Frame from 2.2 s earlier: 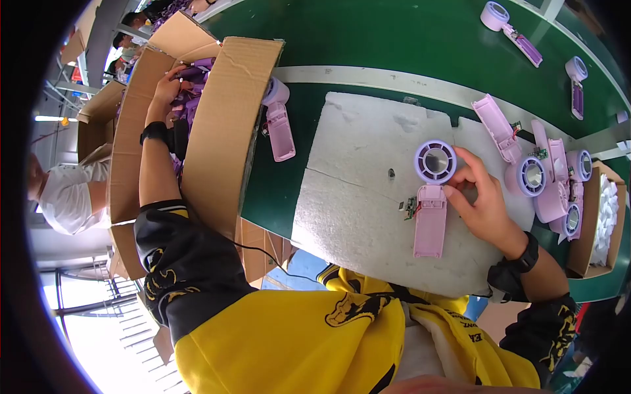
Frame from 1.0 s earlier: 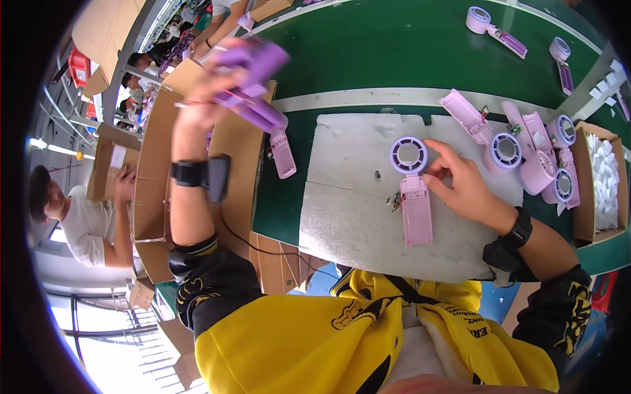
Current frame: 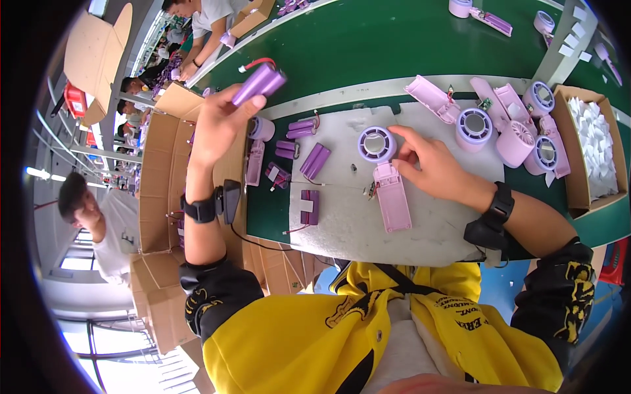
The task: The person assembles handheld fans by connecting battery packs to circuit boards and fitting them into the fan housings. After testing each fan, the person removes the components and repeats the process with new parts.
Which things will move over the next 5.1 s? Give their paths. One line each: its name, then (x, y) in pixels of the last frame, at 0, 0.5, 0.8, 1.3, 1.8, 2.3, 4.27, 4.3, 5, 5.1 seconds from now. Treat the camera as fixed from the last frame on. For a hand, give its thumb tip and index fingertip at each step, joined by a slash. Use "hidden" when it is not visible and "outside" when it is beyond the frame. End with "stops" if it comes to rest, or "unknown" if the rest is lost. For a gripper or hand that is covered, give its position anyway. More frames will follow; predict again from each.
lilac handheld fan housing: (386, 177) (386, 177) (385, 172) (427, 151) (426, 157) stops
purple battery pack: (259, 86) (399, 154) (414, 149) (454, 183) (456, 177) (452, 182) (454, 178) (454, 177) (452, 179) (451, 183)
small green circuit board: (371, 190) (387, 177) (396, 170) (408, 160) (409, 170) (400, 168) (395, 164) (396, 167) (402, 159) (404, 158)
left hand: (269, 105)/(269, 101) (398, 173)/(386, 151) (392, 182)/(374, 153) (422, 170)/(417, 144) (405, 177)/(420, 169) (405, 178)/(418, 164) (414, 173)/(419, 171) (414, 175)/(421, 169) (409, 179)/(412, 158) (406, 176)/(413, 156)
right hand: (398, 166)/(390, 130) (398, 155)/(392, 134) (417, 128)/(414, 131) (444, 152)/(447, 153) (448, 170)/(434, 160) (434, 182)/(428, 174) (428, 179)/(427, 173) (428, 180)/(427, 174) (427, 181)/(432, 178) (425, 182)/(432, 180)

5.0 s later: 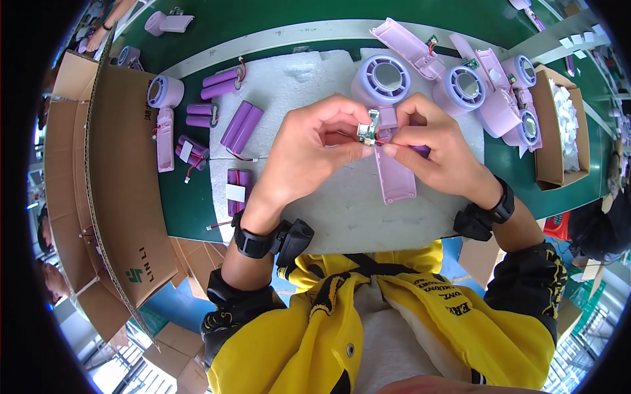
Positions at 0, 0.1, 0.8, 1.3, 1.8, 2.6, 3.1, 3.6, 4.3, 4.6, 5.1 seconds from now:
lilac handheld fan housing: (388, 126) (388, 126) (388, 126) (388, 126) (391, 150) (391, 154) (395, 153) (375, 138) stops
purple battery pack: (421, 150) (419, 154) (421, 137) (419, 135) (427, 130) (423, 145) (430, 141) (419, 142) (413, 146) stops
small green circuit board: (368, 129) (369, 128) (388, 127) (391, 126) (387, 126) (387, 134) (394, 135) (375, 123) stops
left hand: (368, 152)/(373, 125) (364, 147)/(373, 122) (372, 144)/(382, 117) (369, 141)/(379, 120) (369, 142)/(379, 118) (370, 141)/(382, 119) (370, 138)/(394, 124) (363, 143)/(382, 119) stops
right hand: (389, 152)/(395, 147) (387, 153)/(395, 150) (389, 141)/(390, 115) (388, 140)/(388, 112) (398, 138)/(397, 118) (398, 141)/(397, 125) (408, 150)/(402, 114) (429, 141)/(424, 124) (436, 163)/(435, 155) (434, 161)/(432, 155) (432, 158)/(434, 153)

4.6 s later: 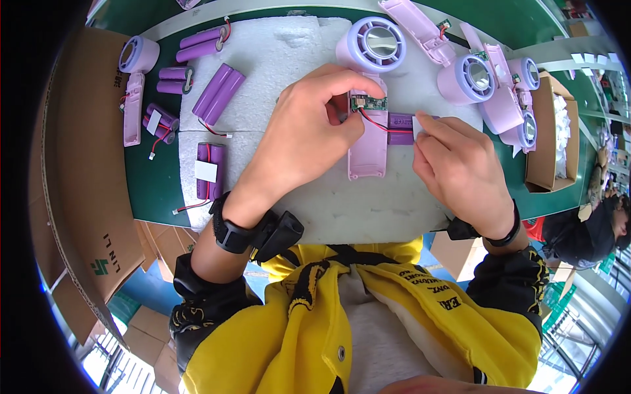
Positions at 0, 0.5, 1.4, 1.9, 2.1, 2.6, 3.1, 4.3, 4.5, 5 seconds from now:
lilac handheld fan housing: (370, 120) (368, 120) (367, 117) (368, 119) (370, 122) (370, 125) (370, 88) (374, 88) stops
purple battery pack: (404, 129) (403, 130) (412, 130) (411, 160) (412, 164) (419, 163) (378, 157) (385, 146) (388, 143) (384, 138)
left hand: (354, 119)/(376, 96) (352, 118)/(375, 96) (355, 118)/(375, 98) (355, 120)/(373, 94) (354, 123)/(372, 94) (359, 119)/(374, 91) (357, 118)/(377, 93) (364, 112)/(386, 96) (367, 111)/(386, 96) (373, 133)/(386, 99)
right hand: (426, 148)/(426, 142) (424, 145)/(427, 140) (495, 81)/(493, 60) (411, 169)/(392, 138) (424, 186)/(387, 131) (429, 201)/(400, 117) (391, 188)/(376, 126) (391, 178)/(404, 156) (390, 172)/(408, 138) (385, 171)/(395, 128)

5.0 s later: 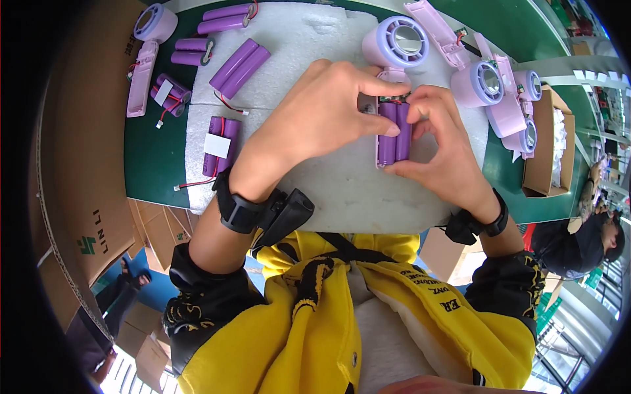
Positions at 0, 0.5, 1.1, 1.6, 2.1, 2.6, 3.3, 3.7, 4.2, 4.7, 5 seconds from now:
lilac handheld fan housing: (394, 79) (395, 82) outside outside stops
lilac handheld fan housing: hidden outside outside outside (529, 0) (446, 66) (395, 126) (379, 103) (392, 106) (407, 100) (401, 107)
purple battery pack: (394, 133) (396, 143) outside (463, 2) stops
purple battery pack: (240, 68) (240, 68) (240, 68) (240, 68) (261, 83) (242, 63) (436, 82) (484, 92) (455, 115) (425, 136) (422, 134)
small green circuit board: hidden hidden hidden hidden hidden hidden hidden (352, 112) (362, 116) (386, 113) (377, 116)
left hand: (385, 126)/(400, 95) (393, 132)/(402, 96) (325, 50)/(323, 18) (352, 48)/(355, 35) (371, 54)/(372, 39) outside (405, 131)/(425, 76) (369, 137)/(369, 101) (372, 136)/(368, 114) (390, 128)/(392, 110) (374, 128)/(386, 109)
right hand: (393, 167)/(407, 124) (394, 121)/(398, 109) (379, 9)/outside (497, 18)/(504, 11) outside (464, 114)/(463, 109) (454, 99)/(435, 71) (471, 84)/(438, 82) (402, 112)/(415, 112) (405, 118)/(409, 107) (394, 128)/(398, 116)

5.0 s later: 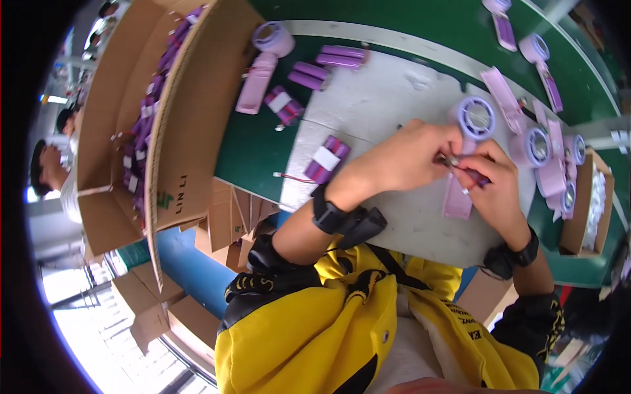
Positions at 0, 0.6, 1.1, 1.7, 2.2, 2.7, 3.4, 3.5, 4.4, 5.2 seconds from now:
lilac handheld fan housing: (465, 156) (453, 150) (440, 138) (425, 123) (448, 141) (458, 149) (458, 149) (458, 149) (455, 165) (454, 167)
purple battery pack: (478, 177) (483, 178) hidden hidden hidden (482, 176) (485, 176) (484, 175) (491, 166) (498, 164)
small green circuit board: (446, 160) (430, 154) hidden hidden (414, 139) (429, 144) (442, 140) (445, 141) (455, 148) (451, 148)
left hand: (442, 169)/(454, 155) (426, 165)/(442, 161) (415, 154)/(418, 143) (396, 126)/(399, 122) (414, 152)/(423, 136) (426, 159)/(440, 139) (430, 156)/(444, 134) (431, 155)/(447, 134) (435, 154)/(448, 138) (438, 162)/(451, 137)
right hand: (457, 173)/(462, 163) (453, 172)/(447, 162) (432, 158)/(432, 147) (413, 139)/(422, 143) (435, 158)/(433, 145) (443, 170)/(441, 158) (446, 166)/(448, 158) (446, 166)/(450, 158) (450, 157)/(461, 136) (455, 154)/(461, 142)

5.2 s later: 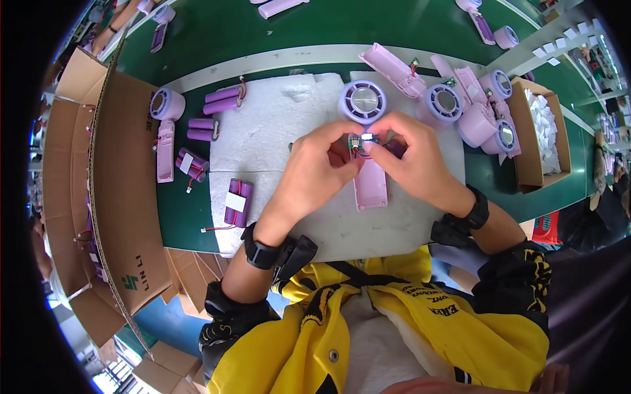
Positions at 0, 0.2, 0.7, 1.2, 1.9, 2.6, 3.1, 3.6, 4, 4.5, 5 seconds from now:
lilac handheld fan housing: (368, 161) (369, 161) (368, 162) (369, 161) (362, 144) (350, 158) stops
purple battery pack: (395, 147) (401, 146) (398, 160) (395, 155) (392, 148) (396, 151) (383, 155) (385, 156) (382, 152) (395, 151) (393, 151)
small green circuit board: (362, 142) (366, 142) (365, 147) (363, 143) (360, 150) (349, 144) (348, 144) (351, 143) stops
left hand: (355, 160)/(359, 132) (357, 165)/(362, 134) (357, 164)/(358, 136) (358, 167)/(360, 138) (353, 150)/(365, 137) (339, 154)/(359, 138) (337, 157)/(357, 137) (341, 156)/(360, 137) stops
right hand: (368, 146)/(370, 132) (375, 149)/(379, 136) (378, 154)/(376, 142) (378, 158)/(374, 144) (370, 149)/(376, 136) (397, 169)/(381, 144) (399, 167)/(403, 159) (404, 168)/(406, 161) (404, 166)/(404, 160) (414, 155)/(415, 147) (448, 60)/(451, 55)

